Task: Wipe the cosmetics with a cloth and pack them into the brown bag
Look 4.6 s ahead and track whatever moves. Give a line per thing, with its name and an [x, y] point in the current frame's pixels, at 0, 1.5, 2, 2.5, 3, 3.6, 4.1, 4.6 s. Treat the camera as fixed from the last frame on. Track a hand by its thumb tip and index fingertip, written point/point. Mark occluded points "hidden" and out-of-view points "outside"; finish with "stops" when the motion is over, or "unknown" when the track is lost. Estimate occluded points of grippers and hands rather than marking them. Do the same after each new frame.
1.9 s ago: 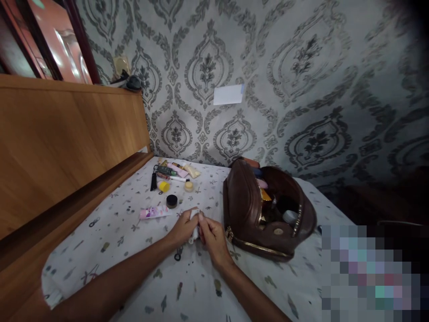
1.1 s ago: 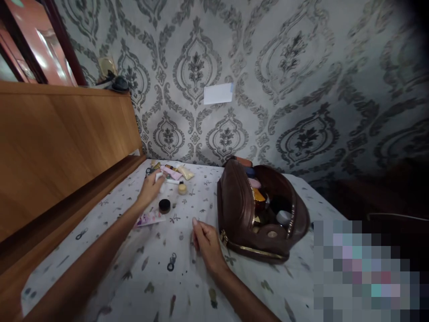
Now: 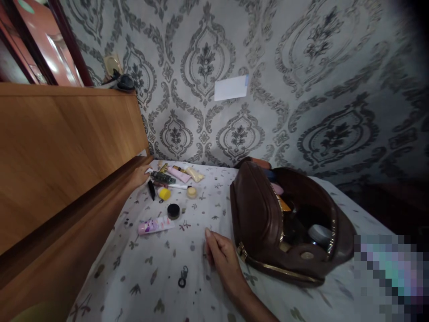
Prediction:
white cloth: [149, 171] [178, 163] [199, 218] [195, 203] [210, 222] [227, 244] [180, 207] [164, 209]
plain pink tube with silver cap: [178, 174] hidden [188, 218] [187, 224] [191, 226] [206, 201] [195, 229] [182, 224]
left hand: [154, 172]/[153, 170] [184, 164]/[182, 162] [220, 219]/[210, 214] [206, 190]/[201, 210] unknown
right hand: [206, 229]/[209, 255] [205, 234]/[217, 260] [192, 247]/[200, 229] [192, 255]/[191, 249] [196, 247]/[196, 241] [212, 232]/[204, 218] [206, 237]/[196, 247] [189, 257]/[196, 241]

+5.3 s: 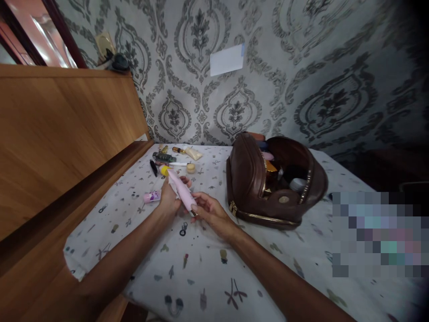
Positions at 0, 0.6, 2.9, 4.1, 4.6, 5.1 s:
white cloth: [181, 186] [196, 195] hidden [186, 216] [185, 196] [185, 195]
plain pink tube with silver cap: [183, 192] [188, 180] [182, 184] [220, 186] [205, 178] [197, 182]
right hand: [190, 206]/[187, 197] [194, 202]/[195, 193] [192, 210]/[194, 203] [230, 162]/[225, 168] [210, 183]/[209, 165] [203, 193]/[195, 169]

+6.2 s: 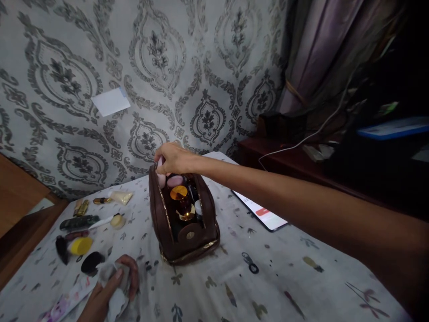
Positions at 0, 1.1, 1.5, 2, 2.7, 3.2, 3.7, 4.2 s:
right hand: [160, 171]/[155, 164] [163, 176]/[158, 172] [162, 174]/[159, 171] [163, 173]/[160, 172] [163, 169]/[161, 168] [172, 166]/[165, 168] [166, 168]/[165, 169] [166, 165]/[165, 169]

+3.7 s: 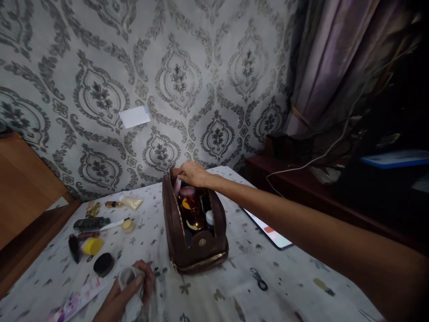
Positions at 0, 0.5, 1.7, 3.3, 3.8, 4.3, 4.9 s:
white cloth: [131, 289] [132, 293] [108, 273] hidden hidden hidden [132, 305]
slim beige tube: [90, 208] [90, 208] [90, 208] hidden hidden hidden [118, 246]
left hand: [144, 270]/[150, 279] [145, 271]/[147, 277] [113, 243]/[117, 245] [88, 207]/[84, 204] unknown
right hand: [180, 178]/[178, 179] [181, 175]/[179, 179] [122, 263]/[133, 278] [121, 263]/[134, 281] [122, 262]/[135, 281] [113, 256]/[117, 251] [115, 302]/[120, 287]

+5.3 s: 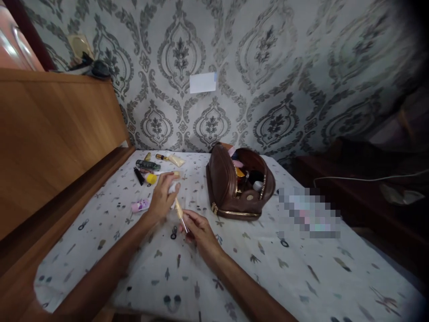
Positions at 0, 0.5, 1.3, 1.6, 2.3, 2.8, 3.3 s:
white cloth: [172, 190] [160, 196] [175, 204] [164, 195] [177, 211] [181, 212] [176, 203]
slim beige tube: [180, 212] [168, 213] [174, 196] [173, 211] [179, 191] [198, 200] [220, 201]
left hand: [180, 185]/[181, 180] [168, 178]/[167, 178] [185, 193]/[182, 192] [173, 184]/[167, 187] [195, 209]/[192, 207] [194, 211]/[190, 211] [182, 191]/[183, 198]
right hand: [183, 214]/[176, 215] [176, 226]/[171, 227] [184, 224]/[182, 221] [176, 226]/[174, 221] [183, 216]/[183, 219] [201, 202]/[199, 209] [211, 205]/[209, 212]

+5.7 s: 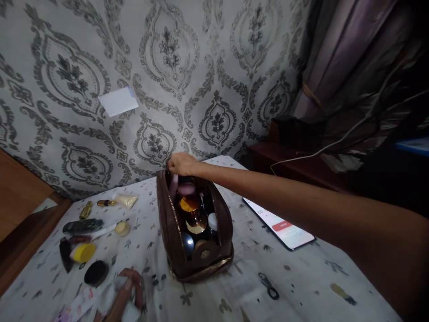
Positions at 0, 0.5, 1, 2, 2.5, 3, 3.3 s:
white cloth: hidden [124, 299] [122, 303] [101, 299] [80, 258] [68, 234] [65, 238]

